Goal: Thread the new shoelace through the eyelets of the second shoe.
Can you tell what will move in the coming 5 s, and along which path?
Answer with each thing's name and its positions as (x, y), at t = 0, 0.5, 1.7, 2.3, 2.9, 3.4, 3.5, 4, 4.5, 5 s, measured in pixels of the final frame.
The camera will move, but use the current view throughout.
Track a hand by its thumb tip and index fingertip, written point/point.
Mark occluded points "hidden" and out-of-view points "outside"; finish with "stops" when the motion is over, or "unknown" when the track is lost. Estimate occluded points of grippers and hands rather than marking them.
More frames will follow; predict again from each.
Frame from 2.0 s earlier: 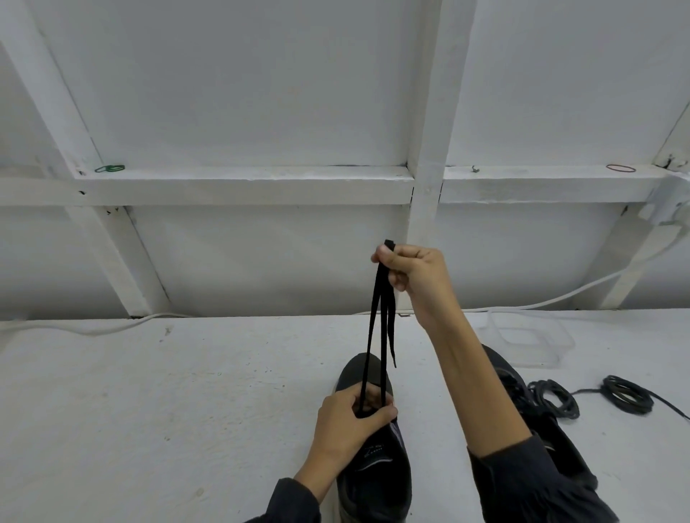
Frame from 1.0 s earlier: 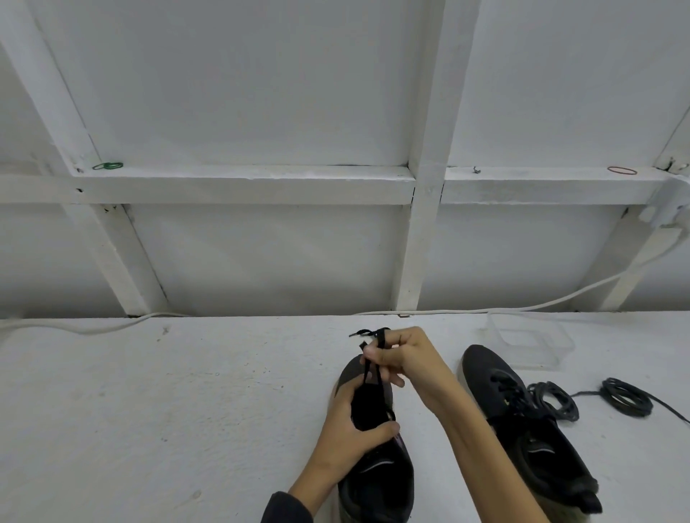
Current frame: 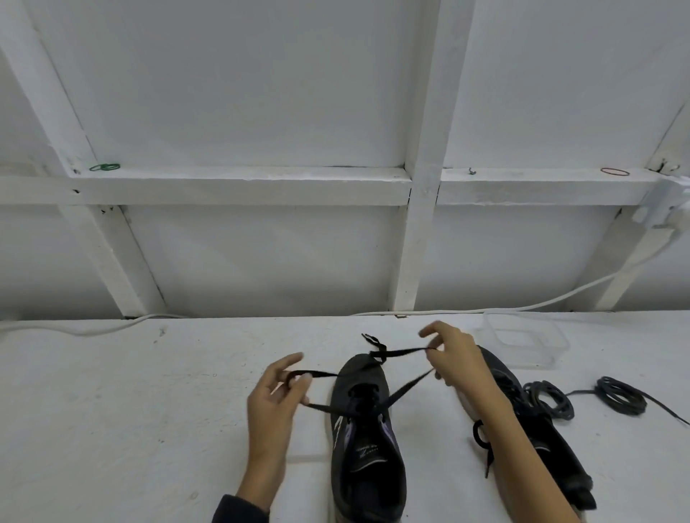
left hand: (310, 377)/(307, 357) (290, 403)/(286, 369) (303, 372)/(314, 368) (380, 433)/(381, 426) (391, 436)/(380, 430) (366, 423)/(356, 428) (360, 422)/(354, 428) (335, 410)/(356, 415) (344, 438)/(348, 436) (348, 435)/(352, 436)
right hand: (437, 351)/(421, 336) (420, 372)/(408, 360) (396, 415)/(397, 420) (397, 430)/(399, 438) (379, 426)/(388, 426) (399, 425)/(386, 424) (393, 426)/(379, 423) (368, 429)/(362, 422) (352, 439)/(355, 432) (353, 437)/(353, 427)

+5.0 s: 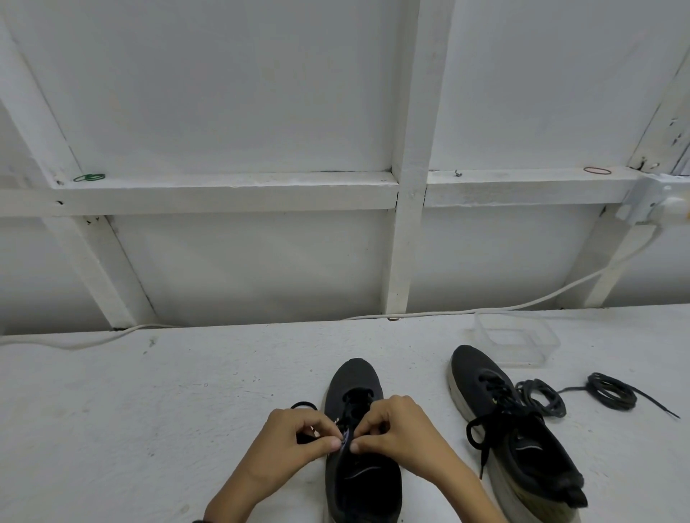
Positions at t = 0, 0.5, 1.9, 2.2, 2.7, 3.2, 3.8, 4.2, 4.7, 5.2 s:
left hand: (340, 442)/(343, 443) (339, 441)/(342, 442) (339, 441)/(341, 443) (342, 438)/(336, 448) (339, 435)/(341, 444) (337, 442)/(344, 442) (342, 441)/(357, 421) (340, 437)/(357, 427) stops
right hand: (345, 444)/(345, 433) (344, 445)/(350, 445) (344, 443)/(348, 444) (344, 445)/(348, 446) (344, 443)/(348, 442) (343, 452)/(346, 446) (349, 447)/(349, 449) (350, 441)/(347, 443) (349, 440)/(350, 441) (354, 440)/(354, 441)

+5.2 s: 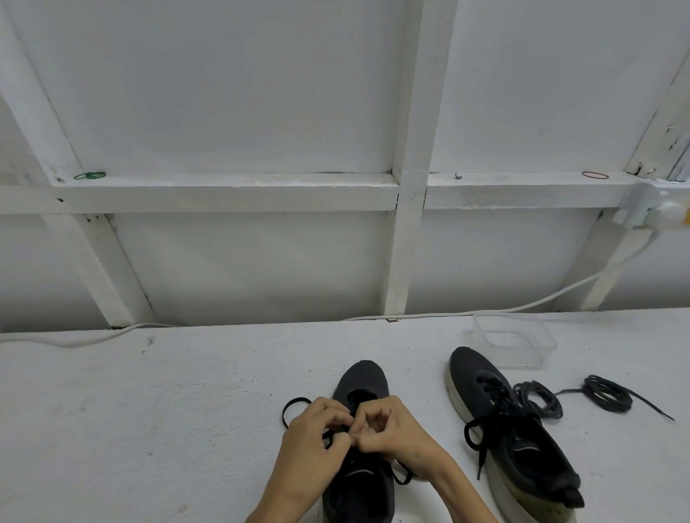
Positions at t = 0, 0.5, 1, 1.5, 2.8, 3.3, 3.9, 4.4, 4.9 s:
black flat shoelace: (355, 410) (344, 423) (348, 420) (349, 418) (355, 417) (357, 424) (360, 427) (365, 340) (362, 395)
black sneaker: (359, 455) (359, 453) (360, 455) (359, 451) (362, 446) (362, 448) (362, 441) stops
left hand: (342, 432)/(360, 429) (327, 442)/(338, 430) (337, 439)/(347, 428) (339, 447)/(348, 429) (358, 439)/(358, 430) (365, 437)/(365, 430) (392, 442)/(387, 415) stops
right hand: (353, 440)/(353, 441) (342, 443)/(345, 438) (347, 442)/(349, 444) (346, 430)/(354, 439) (356, 466)/(357, 429) (358, 429)/(353, 417) (365, 424)/(358, 423) (366, 267)/(367, 263) (358, 332)/(368, 326)

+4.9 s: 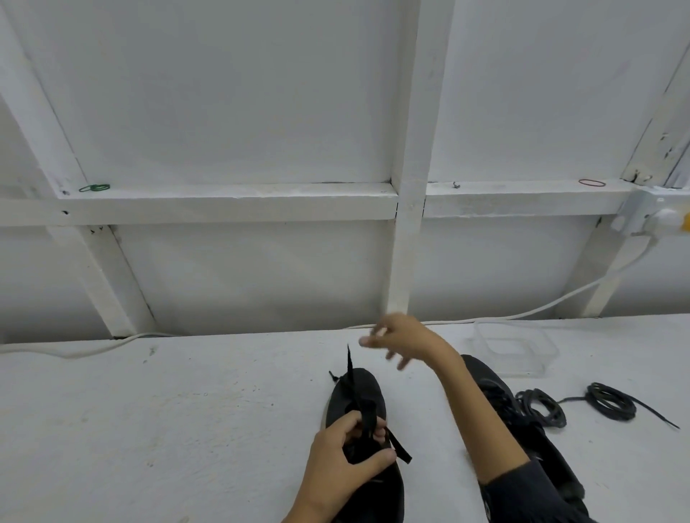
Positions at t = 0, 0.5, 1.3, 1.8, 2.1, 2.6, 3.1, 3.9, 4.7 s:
black flat shoelace: (363, 404) (366, 410) (364, 338) (366, 339) (369, 410) (358, 409) (353, 410) (356, 416) (355, 417)
left hand: (394, 455)/(386, 429) (400, 450)/(389, 420) (397, 457)/(368, 391) (355, 403)/(345, 408) (258, 427)/(231, 392) (350, 406)/(346, 407) (332, 395)/(328, 403) (339, 410)/(336, 419) (335, 403)/(333, 416)
right hand: (359, 341)/(368, 334) (349, 386)/(366, 400) (357, 277)/(358, 297) (366, 287)/(362, 296) (412, 356)/(428, 359) (361, 400)/(366, 402) (365, 401)/(370, 403) (370, 408)/(372, 410) (371, 400)/(376, 405)

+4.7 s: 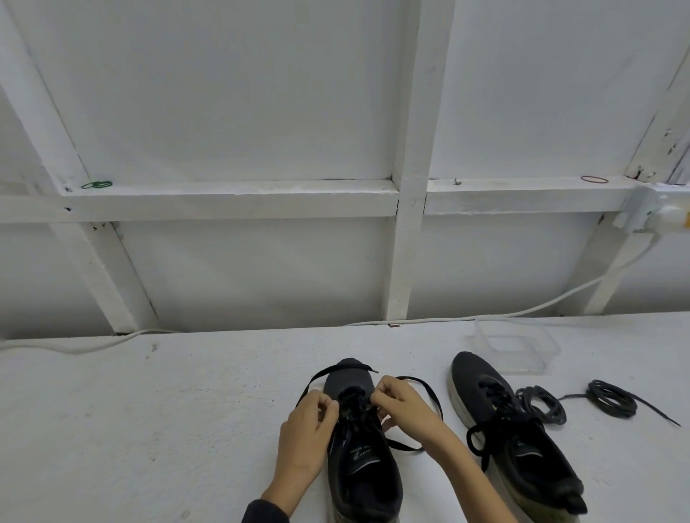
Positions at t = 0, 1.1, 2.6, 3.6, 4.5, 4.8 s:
left hand: (336, 399)/(334, 412) (334, 416)/(332, 429) (354, 420)/(352, 425) (332, 415)/(334, 433) (337, 407)/(335, 422) (347, 403)/(345, 396)
right hand: (371, 396)/(376, 401) (375, 406)/(382, 412) (364, 417)/(373, 420) (380, 408)/(388, 416) (371, 442)/(385, 432) (387, 417)/(389, 398)

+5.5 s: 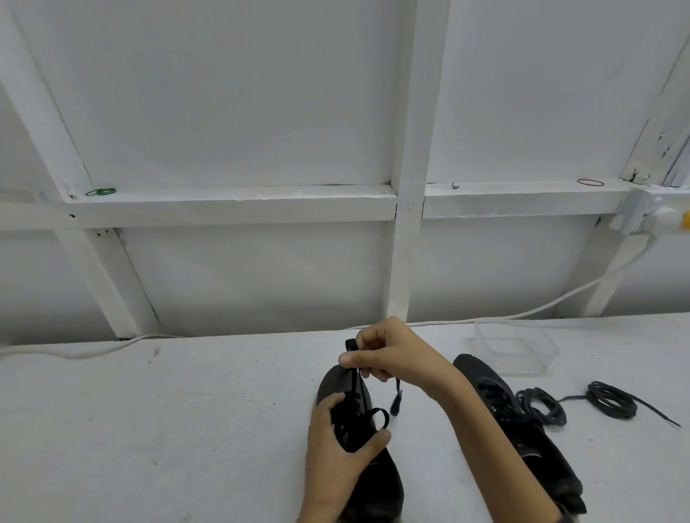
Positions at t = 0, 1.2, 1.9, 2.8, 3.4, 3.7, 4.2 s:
black flat shoelace: (355, 383) (354, 350) (360, 336) (360, 338) (360, 343) (362, 333) (353, 342)
left hand: (391, 434)/(348, 394) (349, 315)/(352, 310) (359, 282)/(368, 299) (346, 303)/(352, 293) (358, 309)/(352, 286) (281, 273)/(306, 298) (326, 306)/(330, 296)
right hand: (339, 358)/(370, 369) (336, 308)/(357, 315) (357, 270)/(338, 264) (353, 299)/(357, 297) (354, 297)/(357, 309) (362, 298)/(361, 302) (347, 301)/(347, 314)

